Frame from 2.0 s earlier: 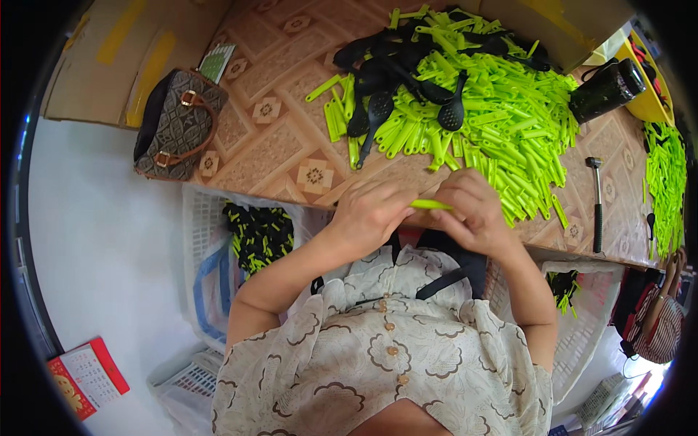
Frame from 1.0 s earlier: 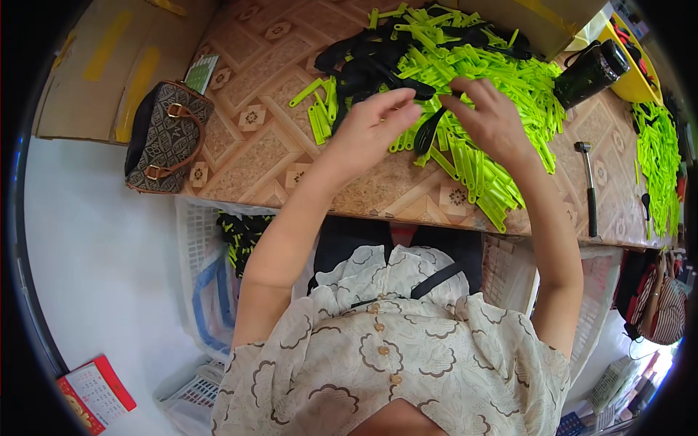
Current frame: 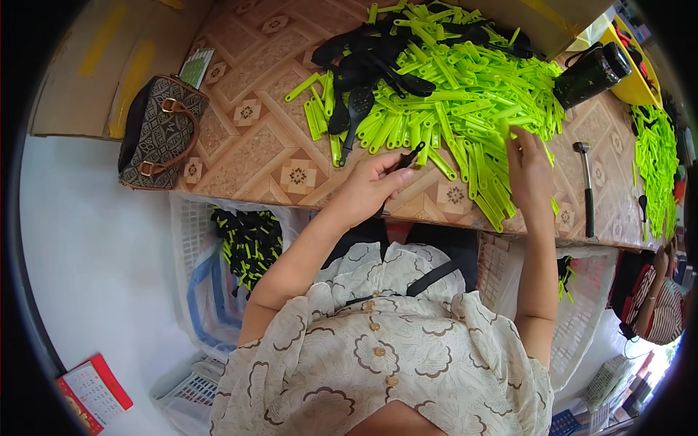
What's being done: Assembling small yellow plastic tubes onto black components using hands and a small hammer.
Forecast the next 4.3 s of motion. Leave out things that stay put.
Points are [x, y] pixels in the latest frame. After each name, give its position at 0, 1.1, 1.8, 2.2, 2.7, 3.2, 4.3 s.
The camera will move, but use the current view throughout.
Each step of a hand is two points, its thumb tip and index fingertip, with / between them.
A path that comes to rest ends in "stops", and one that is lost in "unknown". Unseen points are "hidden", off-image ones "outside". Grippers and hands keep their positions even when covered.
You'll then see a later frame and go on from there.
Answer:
black slotted spoon: [401, 162] [407, 171] [397, 167] [397, 170] [408, 170] [395, 176] hidden
yellow-green plastic handle: hidden hidden hidden hidden hidden [425, 171] [437, 185]
left hand: [413, 170]/[411, 177] [414, 179]/[422, 167] [404, 175]/[411, 162] [404, 178]/[410, 167] [413, 176]/[422, 176] [412, 179]/[418, 182] [424, 195]/[423, 184]
right hand: [510, 142]/[513, 131] [446, 148]/[457, 141] [449, 156]/[459, 140] [457, 156]/[461, 151] [459, 156]/[456, 140] [450, 185]/[435, 158] [438, 190]/[444, 183]

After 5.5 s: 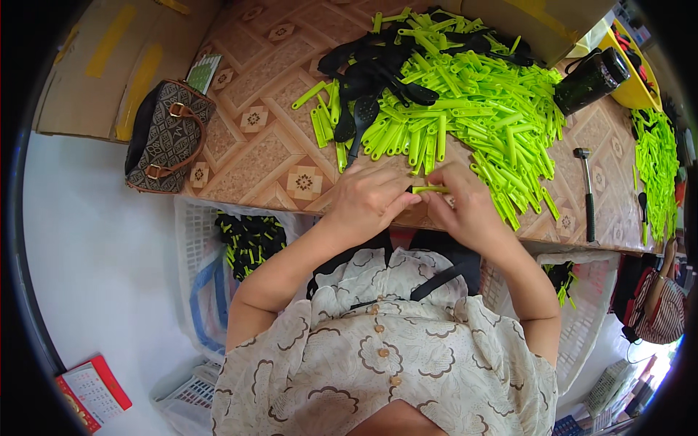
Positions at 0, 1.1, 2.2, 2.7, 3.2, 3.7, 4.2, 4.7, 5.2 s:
small metal hammer with black grip: [588, 193] [588, 193] [588, 193] [588, 193] [590, 187] [476, 212] [468, 204] [444, 208] [421, 211]
black slotted spoon: [406, 190] [408, 182] [403, 182] [376, 188] [351, 194] [355, 191] [354, 189] [369, 193] [368, 190]
yellow-green plastic handle: [430, 190] [436, 171] [426, 185] [423, 196] [405, 188] [410, 187] [410, 185] [407, 190] [415, 186]
left hand: [413, 200]/[411, 183] [412, 195]/[421, 175] [417, 195]/[420, 181] [400, 203]/[404, 193] [373, 208]/[382, 188] [376, 205]/[392, 189] [377, 202]/[391, 188] [381, 197]/[380, 182] [376, 196]/[371, 174]
right hand: [430, 190]/[437, 178] [451, 178]/[452, 164] [453, 197]/[444, 180] [432, 207]/[431, 190] [589, 200]/[596, 194] [484, 247]/[493, 220] [480, 236]/[484, 207] [467, 238]/[467, 210] [452, 237]/[447, 204]

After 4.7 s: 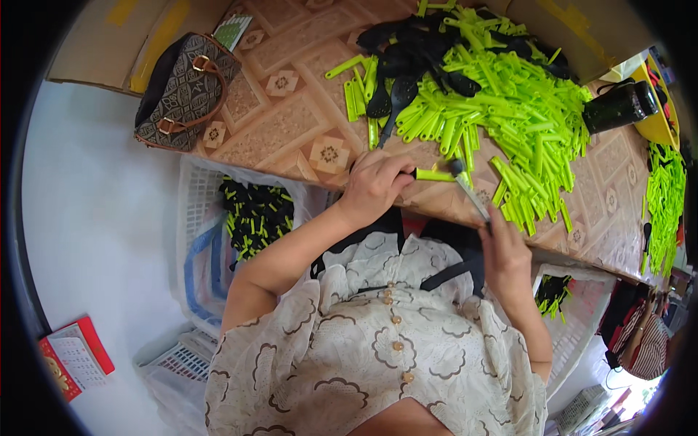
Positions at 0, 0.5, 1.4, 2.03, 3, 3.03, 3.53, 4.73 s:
small metal hammer with black grip: [474, 199] [452, 198] [498, 199] [586, 187] stops
black slotted spoon: [395, 173] [394, 170] [400, 167] [396, 165] [307, 226] [287, 233] hidden hidden
yellow-green plastic handle: [434, 175] [443, 173] [441, 169] [431, 156] [341, 218] [317, 223] hidden hidden
left hand: [406, 178]/[409, 164] [401, 177]/[400, 154] [399, 174]/[401, 151] [395, 172]/[416, 147] [322, 233]/[321, 223] [298, 241]/[296, 229] [375, 183]/[379, 154] [434, 178]/[440, 176]
right hand: [486, 234]/[491, 205] [472, 230]/[474, 196] [496, 229]/[504, 203] [577, 209]/[587, 192] [421, 182]/[415, 154] [436, 160]/[432, 132] [504, 98]/[510, 104] [480, 177]/[475, 158]

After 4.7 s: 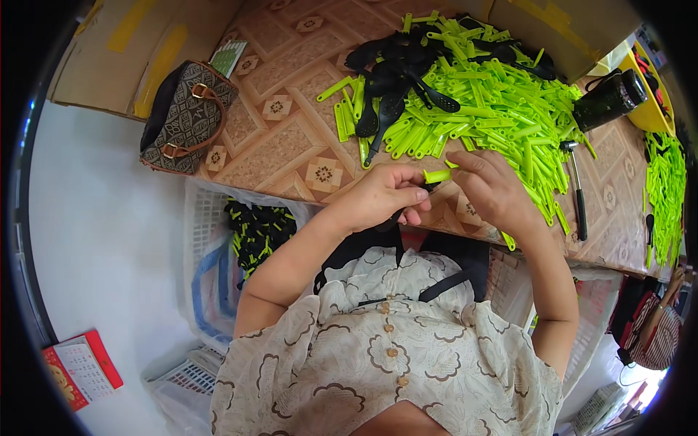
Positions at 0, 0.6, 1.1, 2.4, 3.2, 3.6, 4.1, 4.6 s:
black plastic spoon: [401, 209] [416, 192] [410, 193] [393, 203] [410, 192] [411, 191] [404, 181] [398, 172]
yellow-green plastic handle: [438, 175] [441, 188] [439, 190] [434, 179] [430, 196] [439, 187] [452, 189] [454, 167]
left hand: [423, 194]/[430, 192] [426, 197]/[431, 194] [431, 200]/[428, 202] [409, 195]/[413, 187] [420, 204]/[424, 191] [423, 198]/[424, 182] [426, 194]/[428, 183] [422, 186]/[431, 172]
right hand: [467, 189]/[460, 172] [472, 196]/[450, 177] [468, 208]/[444, 184] [460, 168]/[463, 162] [443, 196]/[437, 186] [453, 188]/[451, 170] [465, 199]/[466, 176] [582, 209]/[587, 201]

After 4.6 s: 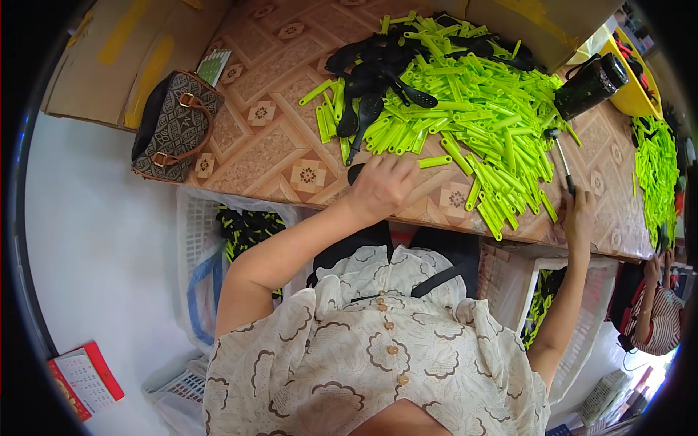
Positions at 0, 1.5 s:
small metal hammer with black grip: [566, 170] [470, 185]
left hand: [404, 182]/[412, 168] [392, 175]/[392, 168]
right hand: [569, 196]/[574, 188] [487, 226]/[492, 200]

